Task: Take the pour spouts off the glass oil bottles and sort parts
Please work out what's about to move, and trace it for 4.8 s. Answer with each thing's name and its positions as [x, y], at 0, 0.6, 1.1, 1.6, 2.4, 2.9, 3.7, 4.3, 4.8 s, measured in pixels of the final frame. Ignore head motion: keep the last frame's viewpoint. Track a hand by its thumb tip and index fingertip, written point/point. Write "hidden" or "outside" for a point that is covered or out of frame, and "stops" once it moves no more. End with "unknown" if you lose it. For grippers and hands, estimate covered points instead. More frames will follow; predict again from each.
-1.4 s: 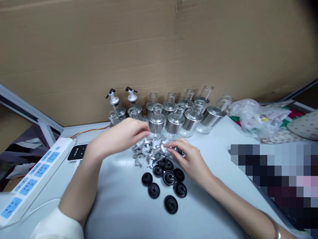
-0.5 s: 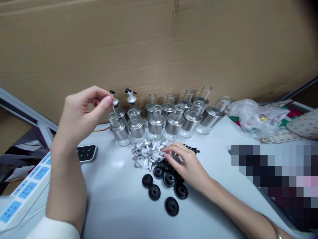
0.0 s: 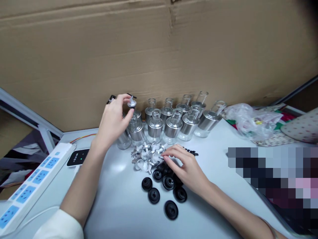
glass oil bottle with steel sleeve: [135, 118] [135, 118] [134, 109] [155, 127] [159, 151] [168, 187] [157, 158] [148, 147] [135, 121]
silver pour spout body: [132, 102] [130, 101] [132, 82] [193, 80] [194, 116] [204, 123] [185, 121] [185, 113] [229, 85]
black spout flip lever: [131, 95] [129, 95] [131, 69] hidden [214, 99] [205, 101] [194, 104] [205, 99] [266, 86]
black ribbed spout stopper: [132, 107] [132, 107] [133, 89] [181, 91] [186, 122] [201, 132] [180, 127] [178, 118] [215, 85]
left hand: [131, 110]/[131, 101] [111, 98]/[112, 101] [108, 98]/[110, 97] [166, 135]/[153, 101] [173, 164]/[167, 139] [171, 168]/[206, 189] [163, 161]/[162, 143] [163, 155]/[157, 134] [147, 121]/[134, 107]
right hand: [167, 155]/[163, 159] [135, 97]/[132, 96] [130, 72]/[129, 74] [228, 43]/[209, 49] [181, 99]/[199, 117] [190, 102]/[191, 133] [173, 111]/[183, 121] [177, 98]/[184, 114] [238, 62]/[216, 85]

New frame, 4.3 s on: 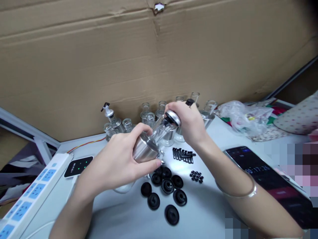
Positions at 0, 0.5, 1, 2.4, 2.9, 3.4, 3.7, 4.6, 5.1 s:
glass oil bottle with steel sleeve: [142, 152] [128, 127] [130, 125] [130, 121] stops
silver pour spout body: [174, 117] [209, 89] [199, 94] [187, 105] [176, 114] [170, 154] [168, 150] [167, 161] [161, 154]
black spout flip lever: [190, 102] [239, 89] [226, 92] [210, 101] [191, 112] [179, 145] [169, 142] [191, 146] [185, 148]
black ribbed spout stopper: [168, 122] [197, 90] [188, 94] [177, 106] [168, 117] [164, 147] [162, 160] hidden hidden
left hand: [156, 159]/[150, 139] [140, 126]/[127, 113] [142, 135]/[135, 117] [130, 131]/[126, 120] [129, 133]/[123, 120] [179, 160]/[165, 151] [166, 156]/[162, 158] [172, 166]/[161, 162] [167, 159]/[157, 156]
right hand: [166, 103]/[173, 117] [215, 68]/[198, 89] [201, 70]/[189, 92] [183, 83]/[174, 104] [167, 99]/[170, 109] [165, 144]/[171, 146] [171, 149]/[168, 142] [194, 145]/[181, 150] [182, 145]/[180, 146]

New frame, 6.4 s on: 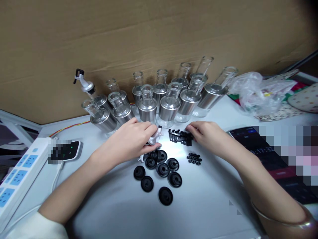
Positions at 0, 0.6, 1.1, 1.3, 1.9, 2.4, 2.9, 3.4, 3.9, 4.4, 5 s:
silver pour spout body: [155, 137] [155, 138] [161, 144] [162, 146] [169, 142] [162, 139] stops
tiny black spout cap: [160, 127] [162, 129] [166, 132] [168, 133] [174, 137] [180, 137] [195, 147] [196, 149] [193, 147] [189, 151] [189, 155]
left hand: [160, 143]/[149, 138] [160, 144]/[151, 141] [154, 148]/[158, 146] [159, 148]/[161, 146] [164, 145]/[164, 143] [155, 134]/[159, 136] [154, 135]/[158, 136] [156, 136]/[158, 137] stops
right hand: [188, 126]/[189, 136] [183, 127]/[181, 131] [168, 142]/[163, 143] [169, 140]/[164, 143] [172, 137]/[187, 153] [184, 138]/[182, 145] [196, 148]/[198, 154] [195, 147]/[199, 154] [188, 149]/[198, 156] [186, 150]/[191, 157] [189, 159]/[190, 159]

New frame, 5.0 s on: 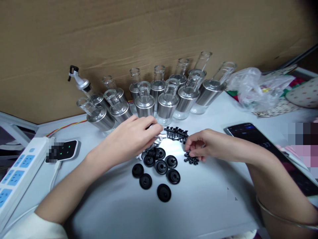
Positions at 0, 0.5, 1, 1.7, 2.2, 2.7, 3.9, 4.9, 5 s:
silver pour spout body: [159, 136] [159, 136] [160, 134] [175, 144] [174, 143] [166, 137] [148, 132] hidden hidden
black ribbed spout stopper: hidden hidden hidden [185, 146] [180, 143] [175, 139] [171, 132] [152, 154] [152, 154]
left hand: [154, 134]/[155, 134] [154, 135]/[155, 134] [158, 137]/[158, 133] [174, 154]/[168, 145] [170, 149]/[157, 143] [163, 136]/[147, 146] [145, 133]/[143, 133] [120, 147]/[121, 148] [121, 151]/[122, 151]
right hand: [187, 156]/[188, 156] [180, 156]/[184, 161] [177, 151]/[179, 152] [174, 134]/[175, 150] [179, 132]/[174, 153] [174, 145]/[166, 139] [175, 137]/[170, 132] [171, 147]/[165, 145] [169, 148]/[163, 144]

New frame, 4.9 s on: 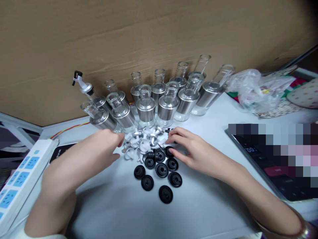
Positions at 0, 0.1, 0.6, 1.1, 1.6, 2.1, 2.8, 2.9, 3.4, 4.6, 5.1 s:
glass oil bottle with steel sleeve: [99, 104] [99, 104] [99, 104] [99, 104] [94, 103] [40, 104] [76, 138] [79, 139] [82, 136] [91, 142] [101, 134]
silver pour spout with black lever and stopper: [84, 86] [84, 86] [84, 86] [84, 86] [83, 88] [46, 86] [129, 128] [130, 129] [129, 126] [135, 128] [146, 112]
left hand: [123, 149]/[123, 149] [123, 153]/[124, 152] [131, 150]/[136, 146] [52, 70]/[57, 71] [95, 92]/[95, 91] [64, 84]/[52, 82] [134, 128]/[124, 126] [137, 132]/[125, 130] [136, 128]/[123, 130] [141, 140]/[128, 134] [137, 133]/[128, 123]
right hand: [172, 148]/[166, 147] [170, 149]/[164, 146] [164, 149]/[158, 145] [163, 139]/[157, 141] [125, 107]/[119, 116] [128, 106]/[138, 116] [114, 122]/[144, 138] [118, 123]/[145, 136] [126, 108]/[153, 135] [129, 113]/[151, 141] [139, 97]/[165, 123]

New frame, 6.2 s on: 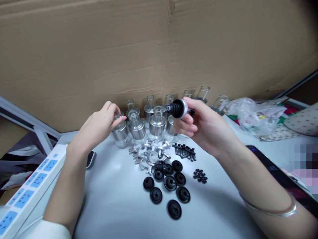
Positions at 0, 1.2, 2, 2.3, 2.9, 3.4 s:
silver pour spout with black lever and stopper: [181, 108] [184, 100] [171, 116] [176, 133] [177, 174] [175, 179]
left hand: [125, 117]/[118, 118] [136, 121]/[133, 105] [147, 126]/[143, 107] [183, 158]/[168, 131] [196, 194]/[170, 177] [193, 198]/[171, 180]
right hand: [180, 96]/[193, 122] [186, 91]/[187, 118] [169, 112]/[175, 129] [174, 127]/[188, 147] [185, 182]/[170, 159] [179, 191]/[167, 166]

